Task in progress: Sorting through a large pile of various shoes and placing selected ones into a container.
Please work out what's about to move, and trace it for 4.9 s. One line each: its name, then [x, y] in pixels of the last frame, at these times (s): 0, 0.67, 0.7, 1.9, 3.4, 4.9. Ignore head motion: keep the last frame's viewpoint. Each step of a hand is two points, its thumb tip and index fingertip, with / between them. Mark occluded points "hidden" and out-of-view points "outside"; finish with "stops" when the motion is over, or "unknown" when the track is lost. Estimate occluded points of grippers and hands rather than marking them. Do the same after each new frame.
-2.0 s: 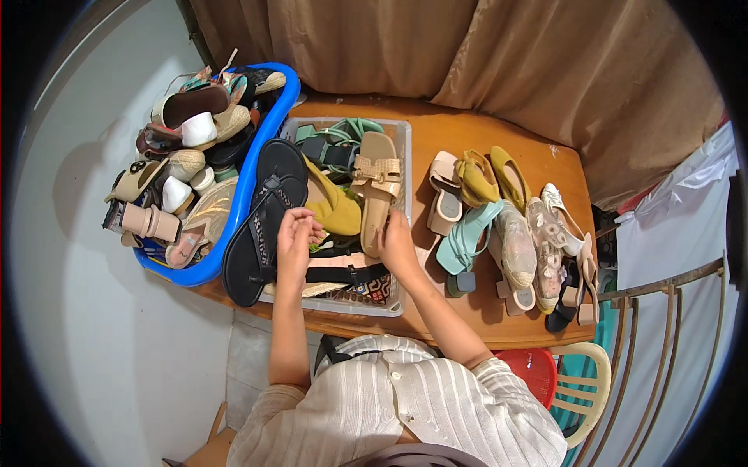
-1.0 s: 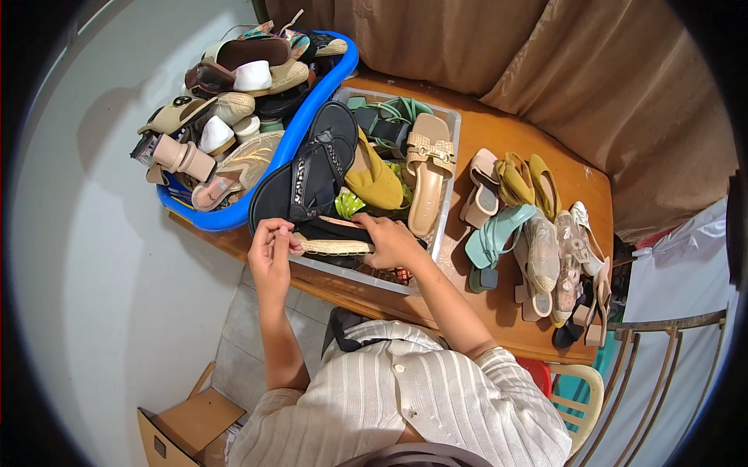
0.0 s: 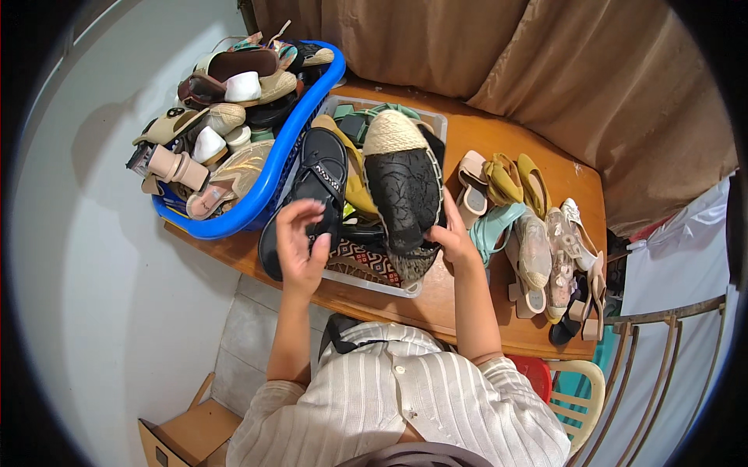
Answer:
pair of black espadrilles with woven toes: [402, 193] [382, 187] [380, 183] [484, 244] [563, 251] [563, 251]
left hand: [329, 234]/[307, 198] [342, 133]/[321, 111] [338, 132]/[319, 111] [477, 250]/[477, 209] [431, 229]/[427, 224] [307, 251]/[319, 239]
right hand: [426, 230]/[429, 177] [434, 258]/[442, 207] [429, 250]/[441, 206] [470, 301]/[494, 283] [532, 241]/[535, 238] [334, 156]/[358, 138]

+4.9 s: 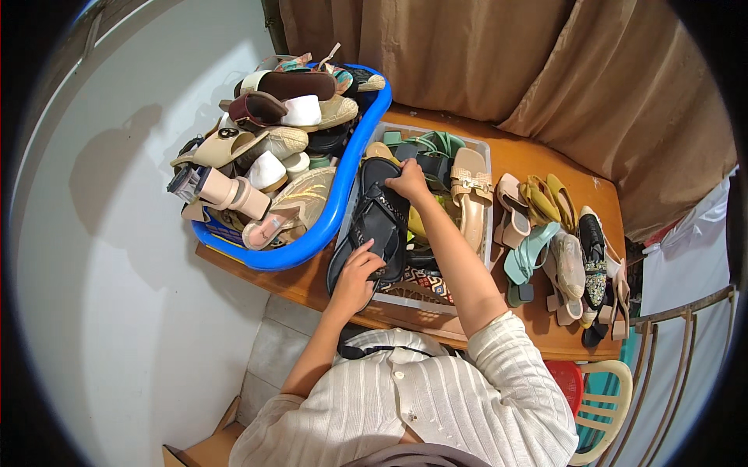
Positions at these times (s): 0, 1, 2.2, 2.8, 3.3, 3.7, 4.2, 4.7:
pair of black flip-flops: [374, 224] [432, 225] [459, 240] [521, 232] [558, 247] [554, 241] stops
left hand: [368, 279]/[382, 267] [392, 272]/[400, 272] [436, 261]/[435, 235] [494, 264]/[489, 241] [490, 274]/[491, 263] [512, 289]/[510, 281] [513, 283]/[514, 279] [501, 276]/[501, 272]
right hand: [382, 183]/[403, 165] [509, 200]/[500, 190] [505, 198]/[497, 191] [521, 254]/[530, 237] [562, 254]/[579, 250] [551, 260]/[573, 248] [537, 259]/[557, 243] [528, 255]/[534, 250]

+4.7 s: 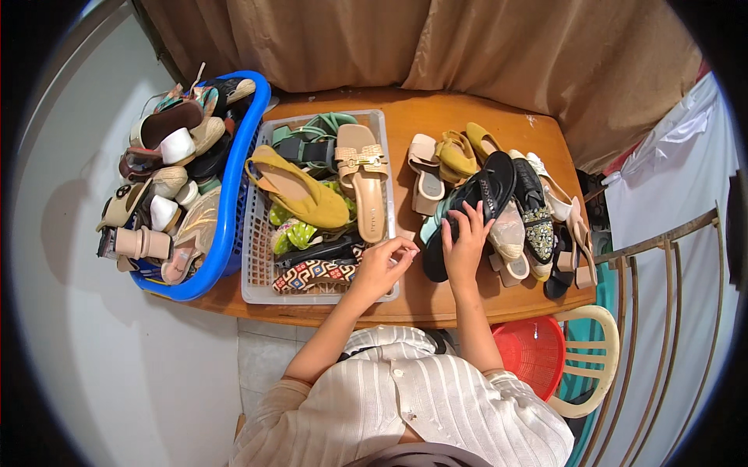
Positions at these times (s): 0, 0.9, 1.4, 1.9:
pair of black flip-flops: [471, 205] [456, 220] stops
geometric-patterned flat shoes: [318, 274] [350, 268] [352, 272] [341, 272]
left hand: [411, 253]/[413, 249] [318, 285]/[314, 248] [317, 288]/[319, 249] [310, 275]/[312, 244]
right hand: [447, 222]/[453, 214] [367, 233]/[370, 231] [374, 231]/[378, 229] [348, 278]/[347, 252]

